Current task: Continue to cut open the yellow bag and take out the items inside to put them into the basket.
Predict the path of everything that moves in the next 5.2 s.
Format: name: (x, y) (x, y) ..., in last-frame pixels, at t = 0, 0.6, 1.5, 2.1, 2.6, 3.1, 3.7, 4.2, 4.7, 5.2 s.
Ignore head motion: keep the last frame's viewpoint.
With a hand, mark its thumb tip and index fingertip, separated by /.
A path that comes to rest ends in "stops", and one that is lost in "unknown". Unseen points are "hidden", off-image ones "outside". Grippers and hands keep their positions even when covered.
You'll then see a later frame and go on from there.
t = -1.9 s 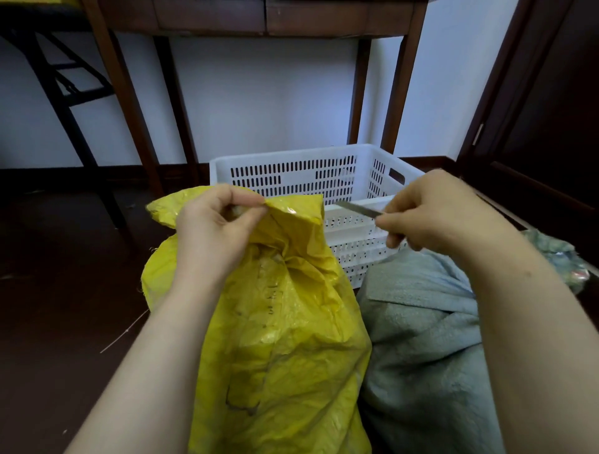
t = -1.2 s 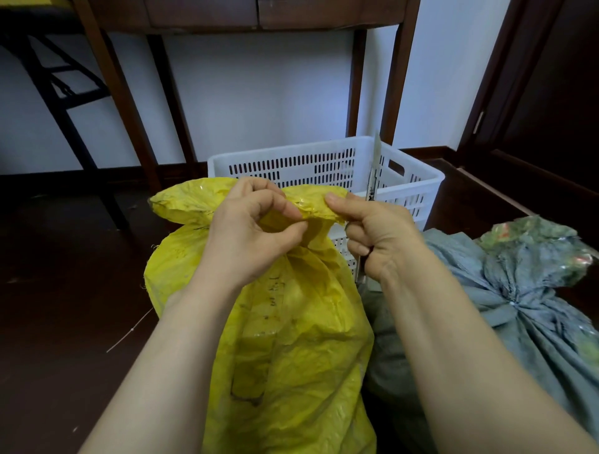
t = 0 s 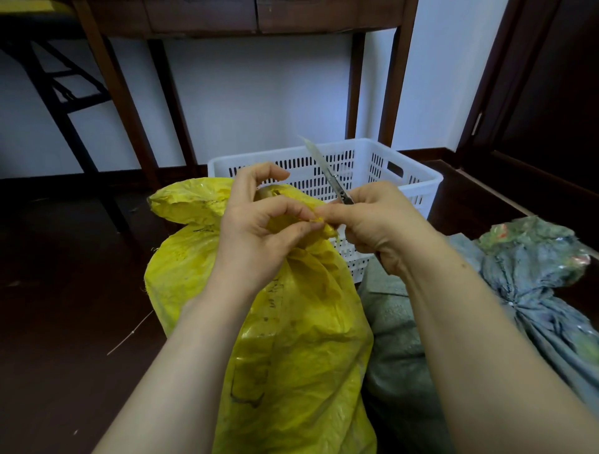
yellow woven bag: (279, 314) (279, 309) (282, 299) (278, 300) (275, 297) (275, 297) (275, 294) (275, 298) (276, 297) (275, 311)
small knife: (347, 199) (367, 188) (358, 184) (364, 190) (342, 196) (351, 182) (328, 202) (321, 207) (316, 225) (301, 237)
left hand: (319, 220)/(313, 207) (276, 203)/(250, 143) (301, 206)/(295, 192) (303, 210)/(296, 203) (302, 198)/(296, 202) (289, 189)/(291, 199) (271, 181)/(286, 195) (269, 183)/(278, 205) (266, 188)/(251, 227) (257, 198)/(248, 233)
right hand: (315, 212)/(325, 222) (329, 191)/(335, 200) (318, 201)/(323, 199) (320, 208)/(327, 199) (317, 203)/(317, 214) (315, 179)/(323, 182) (320, 198)/(324, 217) (318, 210)/(319, 222) (314, 221)/(329, 233) (305, 243)/(305, 256)

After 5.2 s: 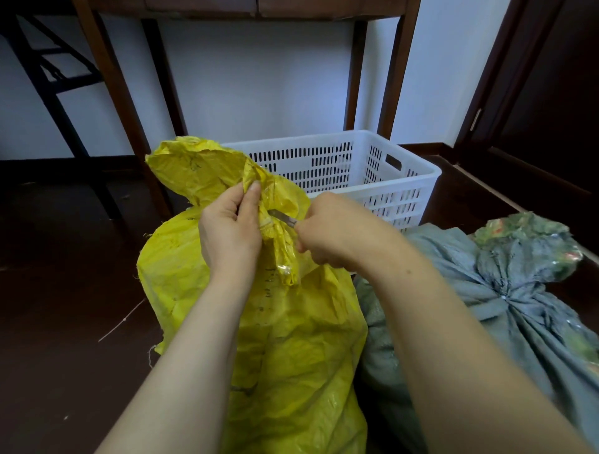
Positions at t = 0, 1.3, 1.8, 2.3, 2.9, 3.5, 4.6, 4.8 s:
yellow woven bag: (271, 300) (261, 317) (260, 315) (260, 317) (260, 319) (260, 313) (263, 299) (263, 298)
small knife: (299, 226) (322, 226) (354, 208) (346, 213) (328, 209) (323, 215) (342, 203) (349, 203)
left hand: (255, 184)/(245, 220) (274, 212)/(275, 232) (275, 211)/(271, 226) (258, 213)/(243, 184) (268, 201)/(268, 196) (282, 233)/(278, 217) (270, 199)/(235, 181) (253, 207)/(181, 135)
right hand: (303, 231)/(303, 245) (277, 231)/(293, 228) (325, 218)/(329, 218) (319, 229)/(322, 227) (284, 217)/(289, 207) (277, 224)/(285, 220) (295, 204)/(308, 209) (307, 203)/(320, 210)

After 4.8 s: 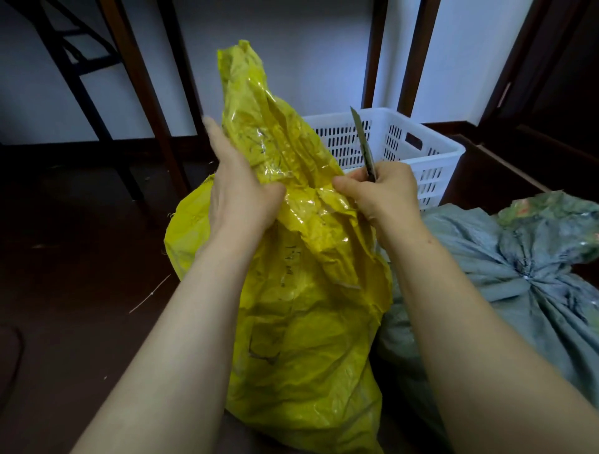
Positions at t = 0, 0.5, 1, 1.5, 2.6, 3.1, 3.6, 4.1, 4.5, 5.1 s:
yellow woven bag: (286, 270) (289, 281) (291, 280) (290, 281) (289, 289) (284, 289) (286, 286) (288, 279) stops
small knife: (373, 178) (368, 183) (346, 190) (328, 200) (328, 210) (350, 238) (393, 150) (365, 169) (365, 169) (353, 159)
left hand: (276, 182)/(208, 111) (299, 172)/(214, 127) (294, 158)/(221, 129) (291, 164)/(223, 132) (275, 154)/(248, 187) (247, 151)/(226, 186) (292, 171)/(272, 172) (309, 196)/(297, 173) (310, 142)/(280, 140) (290, 125)/(264, 163)
right hand: (330, 178)/(343, 185) (319, 188)/(338, 193) (339, 185)/(350, 207) (334, 191)/(344, 200) (337, 200)/(344, 205) (351, 226)/(365, 234) (345, 170)/(367, 175) (322, 170)/(338, 167) (316, 179)/(334, 174) (338, 152)/(353, 167)

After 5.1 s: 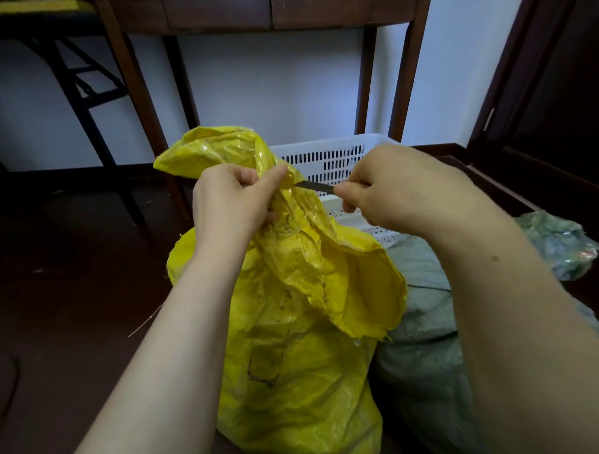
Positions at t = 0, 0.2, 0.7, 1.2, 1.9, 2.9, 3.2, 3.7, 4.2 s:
small knife: (342, 191) (320, 203) (323, 220) (322, 223) (312, 217) (313, 208) (303, 214) (301, 219) (289, 228)
left hand: (284, 161)/(261, 193) (274, 162)/(262, 197) (258, 163)/(239, 194) (254, 169)/(233, 202) (238, 175)/(215, 212) (241, 167)/(223, 205) (243, 167)/(223, 205) (243, 167)/(226, 206) (270, 176)/(255, 207)
right hand: (328, 185)/(342, 198) (323, 191)/(318, 198) (322, 222)/(304, 227) (318, 217)/(329, 223) (312, 210)/(311, 215) (302, 200)/(311, 222) (302, 204)/(311, 225) (309, 217)/(315, 233) (293, 224)/(292, 234)

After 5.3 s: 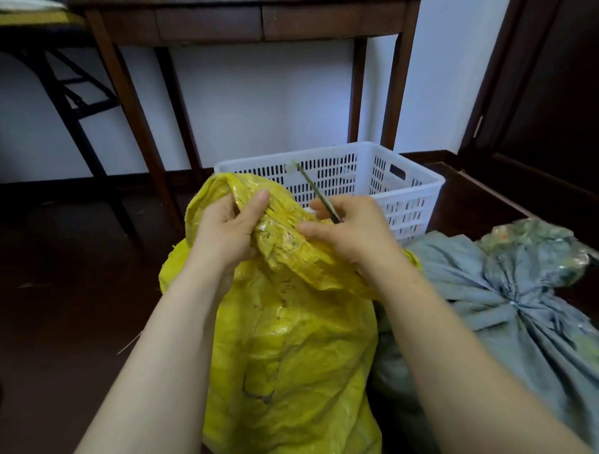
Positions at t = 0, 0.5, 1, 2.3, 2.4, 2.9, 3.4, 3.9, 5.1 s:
small knife: (337, 220) (376, 219) (354, 225) (355, 242) (363, 241) (336, 227) (325, 226) (311, 214) (339, 209)
left hand: (269, 191)/(272, 201) (283, 269)/(278, 239) (312, 189)/(271, 190) (269, 190)/(257, 177) (262, 190)/(250, 178) (259, 180)/(242, 170) (239, 168)/(212, 163) (235, 167)/(209, 162) (290, 196)/(274, 184)
right hand: (290, 228)/(302, 212) (349, 224)/(359, 226) (325, 236)/(333, 237) (330, 227)/(336, 255) (334, 232)/(344, 263) (313, 200)/(306, 237) (314, 218)/(325, 248) (297, 214)/(314, 236) (292, 220)/(301, 207)

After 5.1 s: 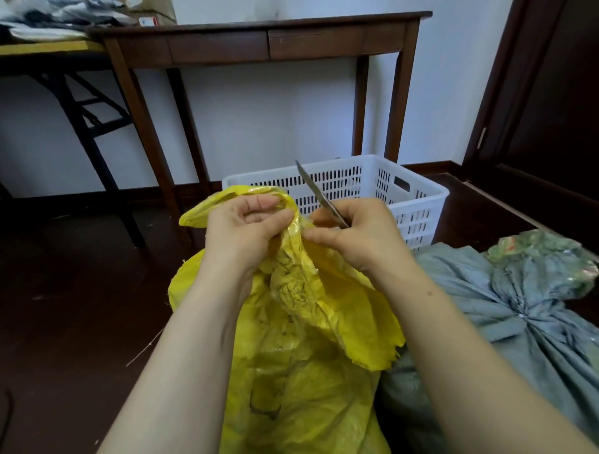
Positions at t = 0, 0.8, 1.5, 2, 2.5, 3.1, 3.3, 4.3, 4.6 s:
small knife: (343, 224) (360, 227) (398, 221) (368, 221) (360, 234) (352, 235) (352, 240) (336, 237) (331, 232)
left hand: (296, 212)/(281, 201) (301, 250)/(289, 200) (300, 255)/(304, 207) (300, 259)/(300, 204) (286, 237)/(277, 195) (293, 234)/(283, 191) (294, 234)/(286, 191) (294, 225)/(287, 233) (305, 232)/(295, 244)
right hand: (298, 234)/(307, 222) (342, 247)/(341, 241) (370, 193)/(358, 212) (340, 219)/(349, 234) (351, 227)/(350, 242) (350, 238)/(347, 252) (349, 243)/(347, 258) (319, 230)/(322, 230) (319, 238)/(322, 247)

